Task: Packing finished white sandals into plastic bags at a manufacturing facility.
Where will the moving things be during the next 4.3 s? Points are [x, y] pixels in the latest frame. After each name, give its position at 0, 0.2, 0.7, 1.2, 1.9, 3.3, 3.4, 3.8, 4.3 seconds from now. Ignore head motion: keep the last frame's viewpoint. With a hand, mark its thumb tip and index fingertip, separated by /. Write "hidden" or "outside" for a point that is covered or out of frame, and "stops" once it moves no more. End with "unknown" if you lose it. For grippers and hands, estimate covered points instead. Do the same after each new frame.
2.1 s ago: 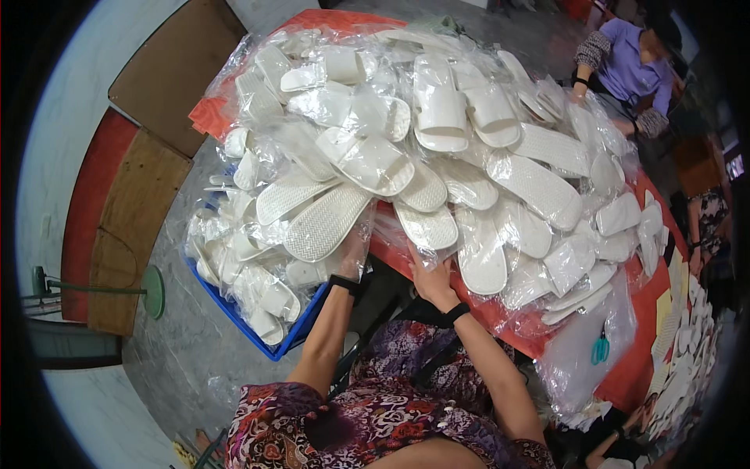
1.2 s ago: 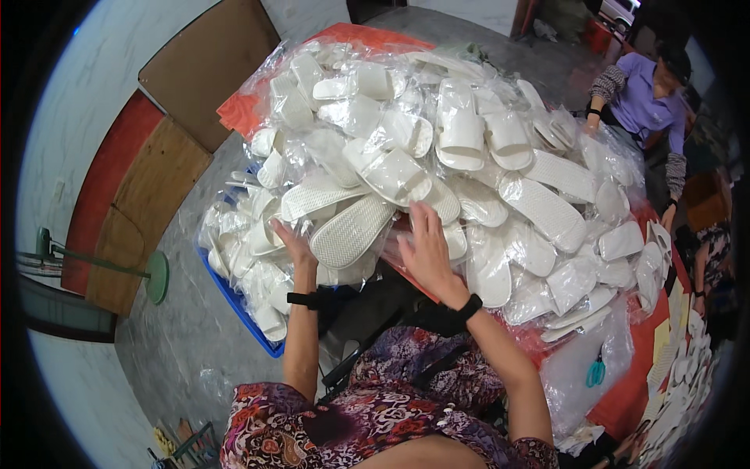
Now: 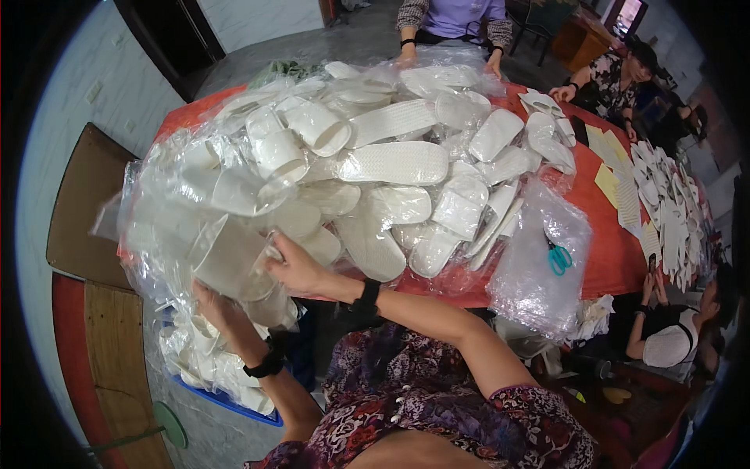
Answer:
bagged pair of white sandals: [217, 240] [273, 204] [477, 149] [498, 205] stops
clear plastic bag: [197, 294] [197, 294] [197, 294] [237, 231] [307, 183] [448, 159] stops
white slide sandal: [213, 284] [213, 284] [213, 284] [213, 232] [270, 175] [439, 170] stops
white slide sandal: [215, 295] [215, 295] [215, 295] [261, 227] [345, 198] [480, 146] stops
left hand: [204, 277]/[207, 266] [236, 224]/[246, 211] [405, 162]/[369, 149] [251, 241]/[242, 246] [298, 173]/[294, 157] [243, 272]/[241, 272] [244, 269]/[242, 268] [240, 262]/[236, 260] [308, 264]/[291, 247]
right hand: [265, 263]/[259, 233] [323, 228]/[328, 192] [475, 185]/[499, 173] [298, 248]/[289, 215] [377, 187]/[382, 175] [331, 278]/[313, 257] [333, 274]/[315, 255] [343, 276]/[335, 260] [467, 294]/[467, 284]

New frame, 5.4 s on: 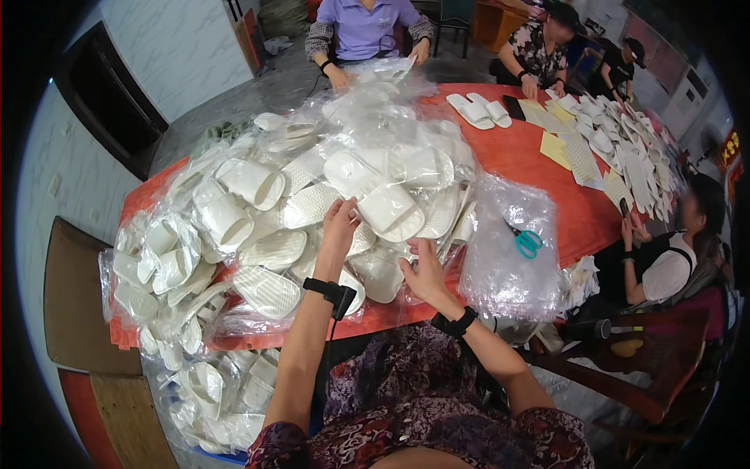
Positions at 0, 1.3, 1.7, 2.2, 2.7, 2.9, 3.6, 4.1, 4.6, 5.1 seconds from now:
clear plastic bag: [384, 191] [357, 261] [351, 249] [347, 243] [358, 221] [379, 204] [438, 277] [448, 276] [483, 280] [512, 253]
white slide sandal: [375, 196] [341, 257] [342, 266] [334, 283] [350, 300] stops
white slide sandal: [412, 168] [384, 256] [389, 266] [385, 288] [392, 298] stops
left hand: [350, 199]/[352, 198] [314, 216]/[307, 216] [305, 216]/[307, 217] [287, 187]/[291, 188] [276, 193]/[282, 191] [285, 187]/[290, 187] [366, 197]/[372, 197] [388, 194]/[392, 195] [443, 206]/[425, 186] [495, 281]/[501, 257]
right hand: [403, 260]/[411, 245] [384, 206]/[379, 198] [386, 196]/[388, 190] [396, 192]/[395, 194] [415, 149]/[411, 152] [466, 140]/[458, 141] [503, 219]/[496, 222] [505, 288]/[499, 291] [542, 274]/[536, 280] [550, 249]/[548, 254]

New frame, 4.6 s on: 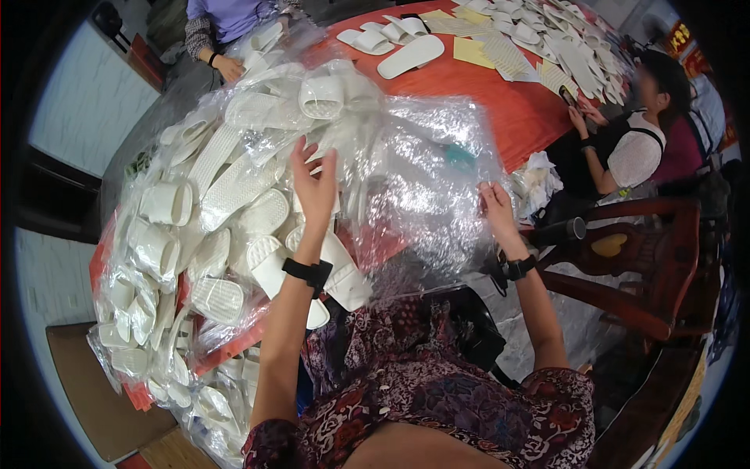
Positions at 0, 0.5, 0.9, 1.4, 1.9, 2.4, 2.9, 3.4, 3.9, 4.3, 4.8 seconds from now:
clear plastic bag: [416, 211] [443, 172] [439, 171] [441, 168] stops
white slide sandal: [337, 270] [337, 270] [337, 270] [337, 270] [337, 270] [337, 270] [337, 270] [325, 264] stops
teal-handled scissors: [456, 155] [456, 155] [456, 155] [479, 152] [467, 153] [467, 159] [459, 161] stops
left hand: [332, 152]/[310, 138] [431, 208]/[429, 180] [419, 218]/[414, 193] unknown
right hand: [483, 186]/[479, 193] [490, 155]/[489, 161] [486, 157]/[481, 155] [488, 166]/[497, 154] [482, 169]/[487, 154] [481, 168]/[481, 150] [408, 221]/[402, 205] [339, 260]/[323, 238] [341, 256]/[330, 237] [350, 280]/[345, 269] [328, 290]/[323, 285]

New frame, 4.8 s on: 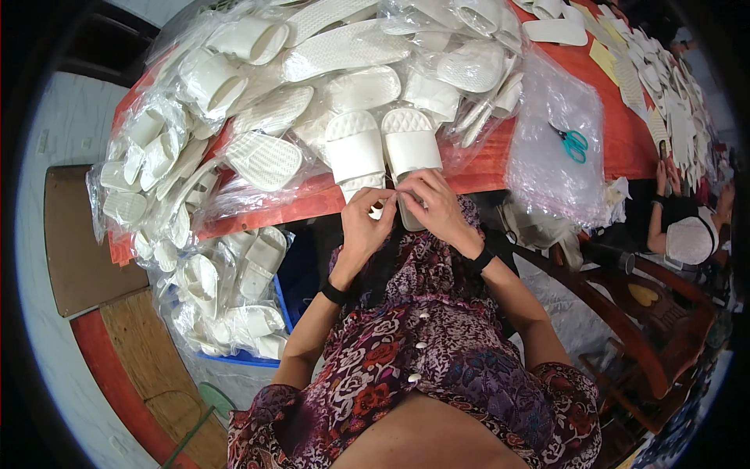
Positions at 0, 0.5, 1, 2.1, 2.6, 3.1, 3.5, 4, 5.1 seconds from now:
left hand: [392, 198]/[392, 193] [402, 200]/[400, 191] [405, 193]/[404, 188] [403, 189]/[400, 192] [391, 187]/[393, 179] [409, 193]/[412, 179] [411, 193]/[409, 190] [407, 197]/[407, 193] [341, 202]/[340, 191]
right hand: [406, 196]/[404, 188] [414, 196]/[419, 191] [419, 192]/[422, 186] [412, 190]/[418, 186] [421, 186]/[425, 181] [430, 193]/[432, 191] [423, 193]/[426, 194] [419, 197]/[421, 200] [434, 197]/[437, 184]

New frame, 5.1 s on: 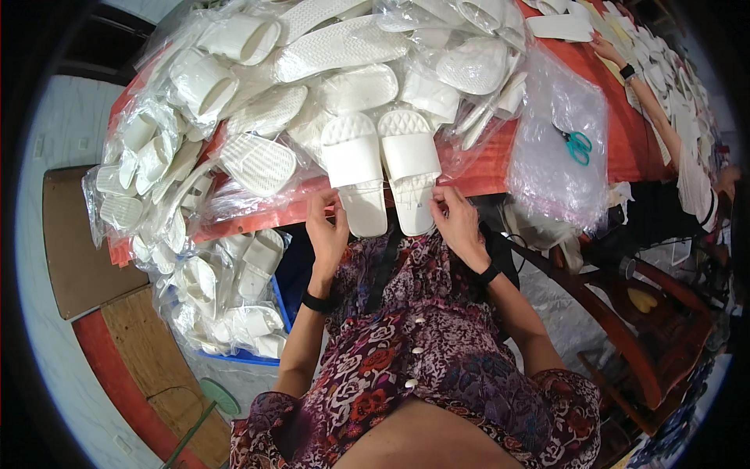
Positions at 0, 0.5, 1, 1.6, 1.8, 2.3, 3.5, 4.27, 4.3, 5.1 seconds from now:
white slide sandal: [355, 172] [354, 177] [359, 180] [357, 185] [355, 184] [360, 184] [369, 165] [368, 172] [368, 172] [361, 188]
teal-handled scissors: [575, 144] [575, 144] [575, 144] [575, 144] [575, 144] [575, 144] [579, 77] [526, 149] [524, 153] [521, 158]
left hand: [338, 206]/[337, 195] [342, 193]/[335, 184] [351, 198]/[340, 188] [382, 223]/[376, 215] [383, 219]/[379, 214] [378, 212]/[378, 215] [372, 202]/[334, 166] [360, 202]/[330, 163] [360, 201]/[330, 162] [360, 205]/[312, 174]
right hand: [433, 201]/[436, 188] [380, 192]/[396, 169] [401, 182]/[407, 170] [397, 212]/[392, 205] [394, 210]/[393, 202] [388, 211]/[392, 206] [567, 95]/[581, 87] [516, 167]/[519, 159] [512, 171]/[514, 162] [384, 196]/[391, 177]

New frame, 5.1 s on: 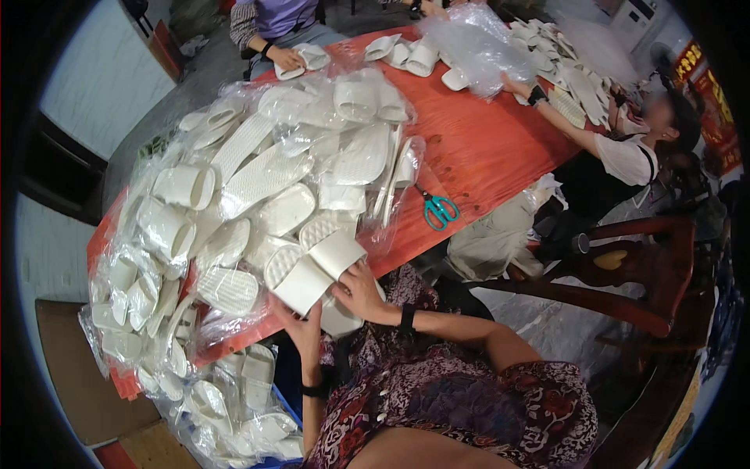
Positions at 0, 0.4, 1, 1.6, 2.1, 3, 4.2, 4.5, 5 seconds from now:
white slide sandal: [306, 287] [343, 261] [475, 182] [479, 153] [490, 138] stops
white slide sandal: [340, 258] [378, 222] [500, 168] [511, 137] stops
teal-handled scissors: [437, 209] [437, 209] [437, 209] [437, 209] [437, 209] [487, 258] [507, 277] [510, 271] [511, 266]
left hand: [317, 301]/[272, 288] [350, 300]/[293, 270] [347, 311]/[341, 291] [336, 315]/[334, 296] [335, 319]/[332, 299] [335, 315]/[334, 297] [333, 319]/[330, 301] [335, 320]/[332, 302] [338, 322]/[335, 304]
right hand: [333, 288]/[333, 272] [376, 248]/[371, 222] [495, 169]/[499, 166] [460, 183]/[472, 168] [451, 171]/[464, 162] [478, 265]/[499, 256] [507, 288]/[516, 271] [511, 281]/[517, 267] [516, 269]/[520, 254]

